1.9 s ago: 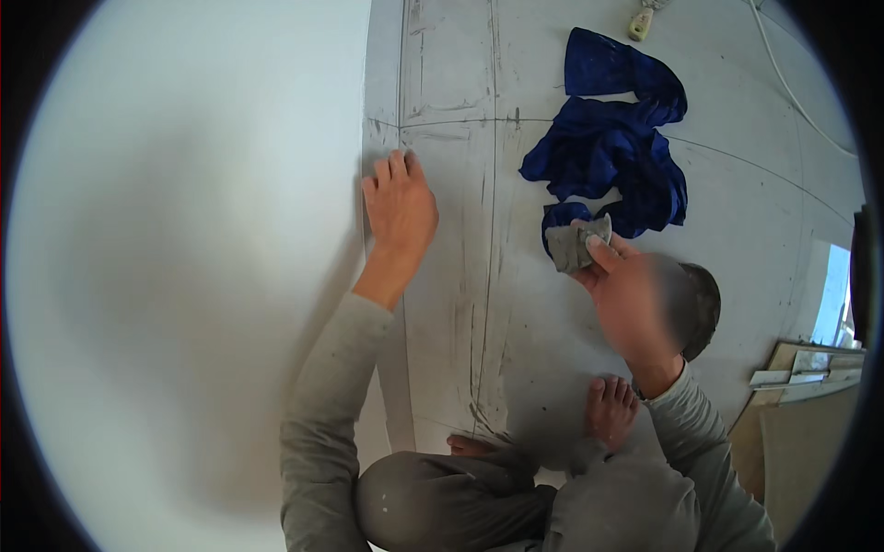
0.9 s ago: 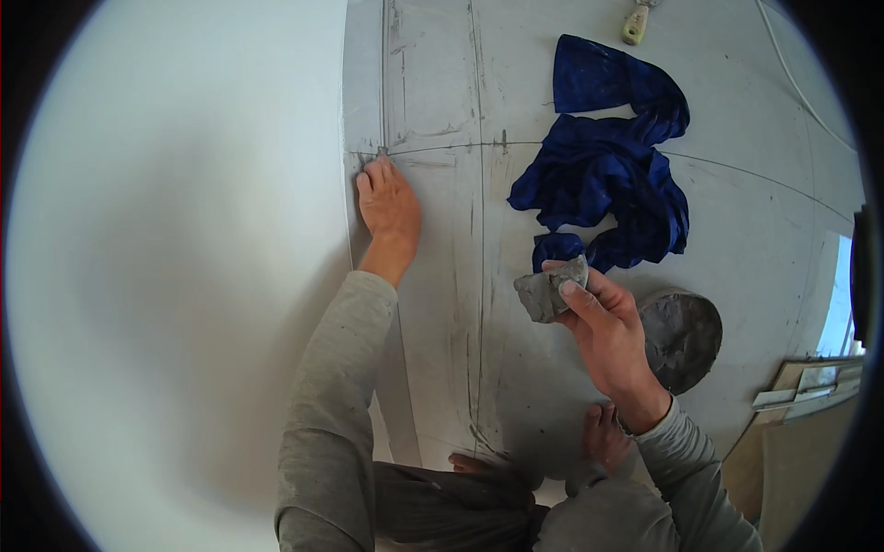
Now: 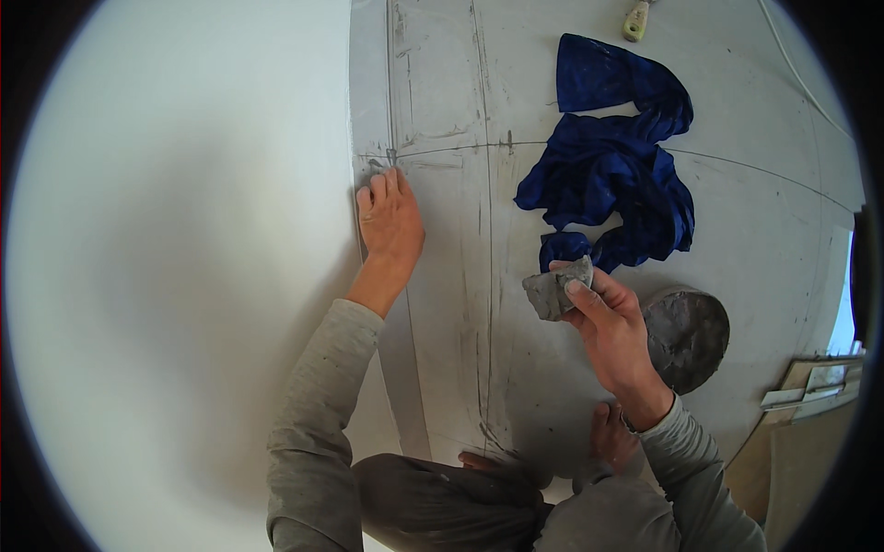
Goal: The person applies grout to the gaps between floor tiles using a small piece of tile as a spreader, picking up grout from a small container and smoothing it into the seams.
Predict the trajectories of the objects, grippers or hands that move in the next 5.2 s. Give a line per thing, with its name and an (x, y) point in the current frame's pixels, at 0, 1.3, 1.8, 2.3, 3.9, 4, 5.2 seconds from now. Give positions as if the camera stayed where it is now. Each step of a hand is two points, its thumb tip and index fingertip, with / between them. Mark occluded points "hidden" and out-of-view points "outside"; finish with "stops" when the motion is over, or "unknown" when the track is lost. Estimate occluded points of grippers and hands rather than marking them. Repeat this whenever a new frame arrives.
small grey grout-covered spreader: (557, 290) hidden hidden (537, 324) (520, 341) (520, 343) (497, 355)
left hand: (400, 212)/(392, 175) (400, 235)/(394, 199) (398, 219)/(393, 195) (415, 333)/(408, 308) (424, 364)/(417, 338) (425, 377)/(419, 351) (494, 378)/(470, 349)

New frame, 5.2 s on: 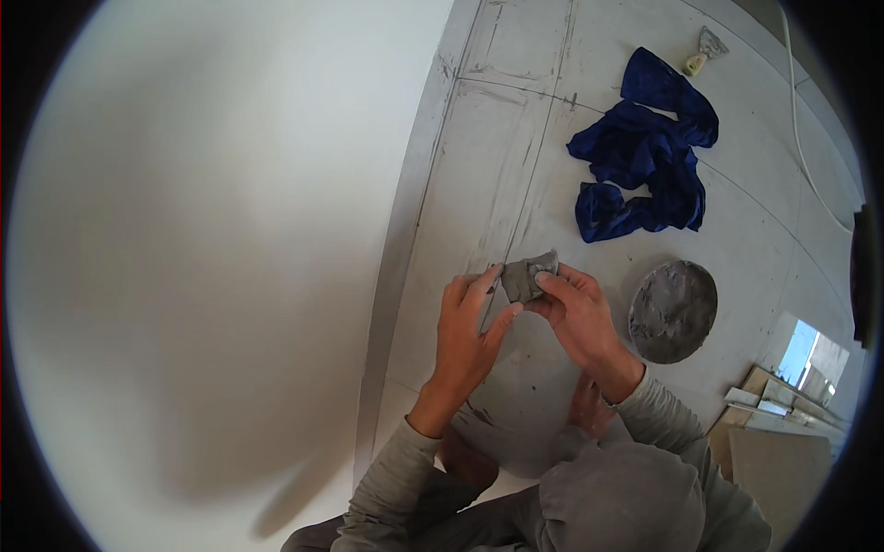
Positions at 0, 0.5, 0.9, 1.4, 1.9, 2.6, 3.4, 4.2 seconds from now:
small grey grout-covered spreader: (528, 276) (531, 279) (583, 237) (568, 258) (577, 259) (546, 278) (630, 287) (704, 313)
left hand: (514, 305)/(498, 266) (527, 308)/(517, 284) (461, 233)/(447, 201) (427, 283)/(416, 242) (435, 258)/(423, 206) (436, 290)/(422, 236) (456, 397)/(450, 370) (652, 345)/(656, 328)
right hand: (545, 274)/(522, 271) (549, 279)/(528, 274) (597, 241)/(583, 235) (585, 258)/(567, 249) (589, 259)/(571, 244) (561, 276)/(544, 264) (643, 292)/(637, 273) (707, 315)/(703, 301)

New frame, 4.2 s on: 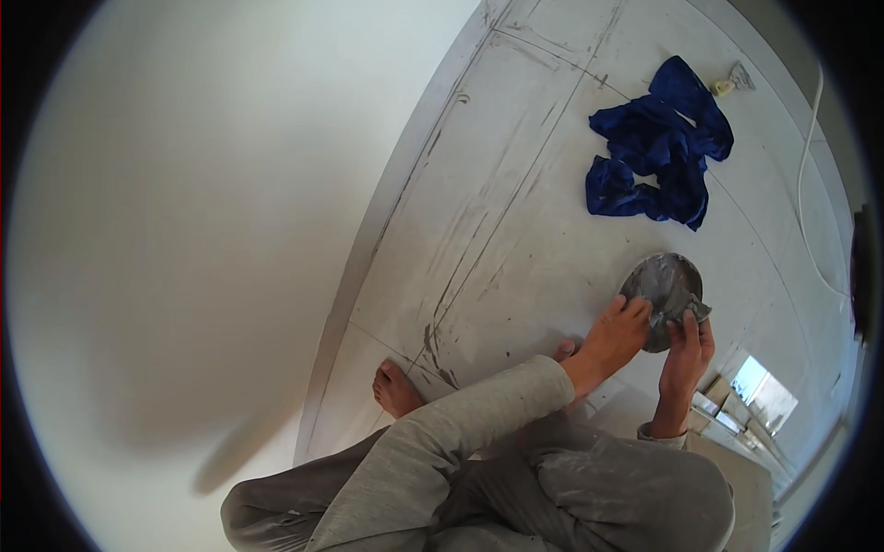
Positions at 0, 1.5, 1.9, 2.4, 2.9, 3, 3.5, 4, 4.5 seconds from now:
small grey grout-covered spreader: (688, 312) (646, 253) (637, 254) (625, 254) (613, 254) (613, 254) (611, 252) (607, 252) (603, 255)
left hand: (632, 334)/(637, 318) (369, 335)/(361, 293) (358, 368)/(351, 324) (365, 348)/(360, 300) (365, 359)/(360, 318) (361, 358)/(356, 318) (377, 328)/(370, 278) (382, 314)/(375, 260) (398, 332)/(379, 284)
right hand: (691, 314)/(688, 301) (654, 262)/(649, 246) (649, 261)/(644, 245) (638, 261)/(632, 244) (626, 261)/(619, 244) (625, 262)/(619, 244) (624, 264)/(619, 241) (618, 262)/(613, 240) (616, 264)/(611, 241)

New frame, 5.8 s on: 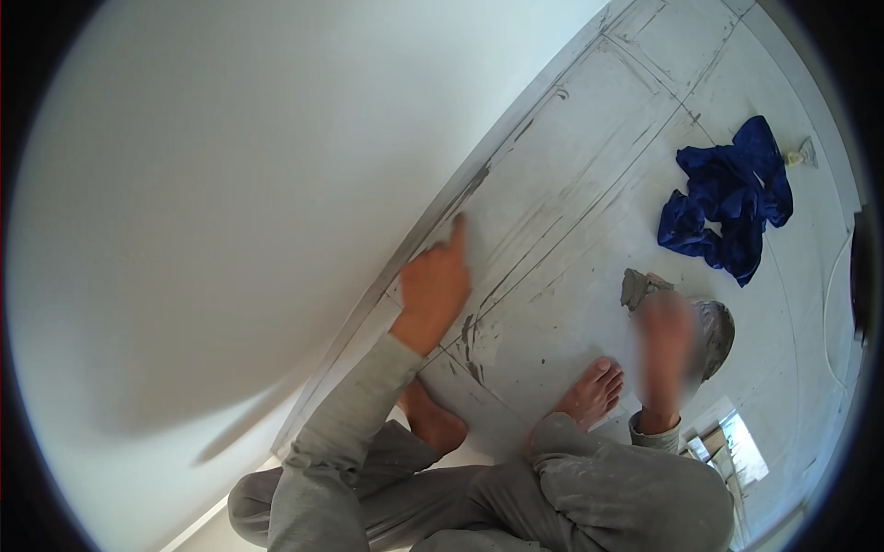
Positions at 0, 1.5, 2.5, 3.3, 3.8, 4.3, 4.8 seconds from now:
small grey grout-covered spreader: (642, 290) (629, 275) (395, 303) (416, 317) (398, 306) (415, 318) (434, 344)
left hand: (452, 267)/(456, 211) (512, 206)/(502, 147) (393, 373)/(382, 345) (418, 379)/(405, 356) (418, 373)/(398, 351) (424, 371)/(401, 347) (419, 368)/(393, 344)
right hand: (654, 297)/(651, 276) (639, 284)/(636, 262) (412, 314)/(401, 314) (436, 340)/(429, 333) (415, 324)/(409, 317) (436, 344)/(427, 333) (448, 358)/(438, 346)

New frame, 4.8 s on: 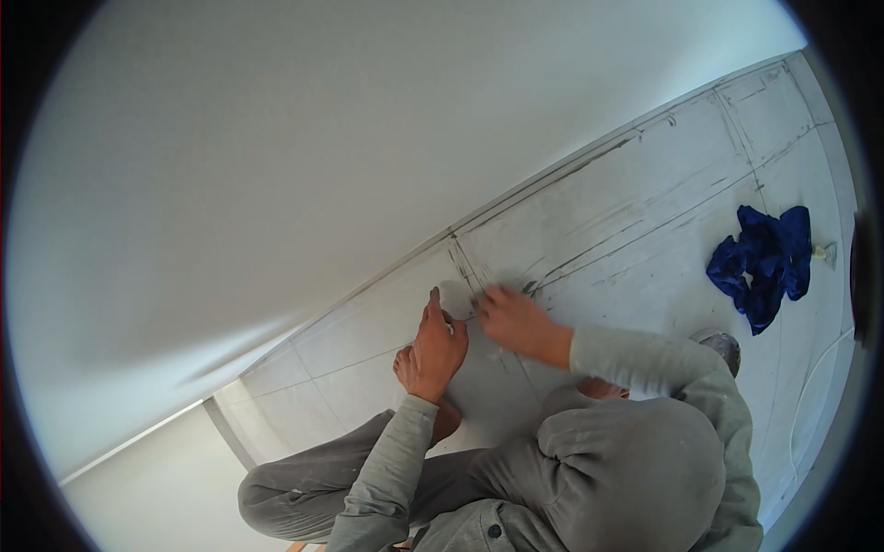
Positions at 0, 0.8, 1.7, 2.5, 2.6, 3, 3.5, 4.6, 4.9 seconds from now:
small grey grout-covered spreader: (481, 301) (482, 295) (478, 298) (485, 291) (502, 331) (504, 324) (511, 287) (494, 314) (502, 295)
left hand: (456, 322)/(434, 290) (445, 317)/(426, 286) (448, 314)/(428, 284) (447, 314)/(428, 284) (445, 314)/(426, 285) (452, 312)/(435, 282) (462, 312)/(449, 282) (459, 297)/(452, 262) (458, 296)/(448, 260)
right hand: (491, 319)/(485, 303) (495, 319)/(488, 303) (480, 307)/(478, 298) (496, 321)/(492, 311) (509, 347)/(507, 339) (512, 341)/(502, 322) (519, 329)/(507, 309) (504, 339)/(494, 323) (506, 334)/(497, 315)

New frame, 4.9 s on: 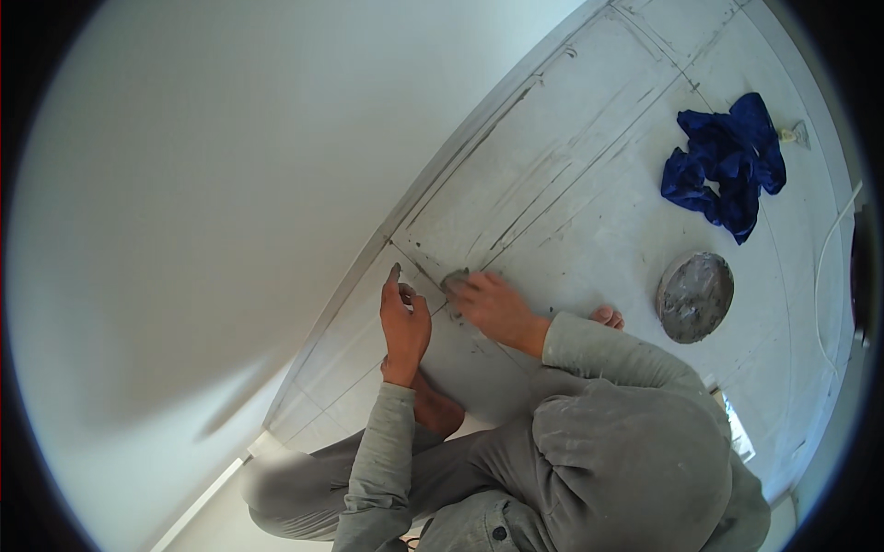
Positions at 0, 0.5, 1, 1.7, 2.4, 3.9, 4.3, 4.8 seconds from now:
small grey grout-covered spreader: (456, 284) (492, 362) (453, 294) (463, 280) (457, 325) (551, 243) (607, 244) (642, 257)
left hand: (414, 297)/(395, 267) (414, 297)/(397, 268) (416, 302)/(400, 274) (417, 298)/(402, 270) (418, 295)/(403, 266) (528, 253)/(542, 218) (594, 273)/(600, 233) (622, 274)/(631, 250)
right hand: (471, 320)/(457, 305) (499, 359)/(491, 351) (469, 325)/(451, 311) (475, 319)/(462, 308) (475, 330)/(459, 315) (556, 256)/(544, 249) (623, 253)/(609, 242) (650, 267)/(642, 255)

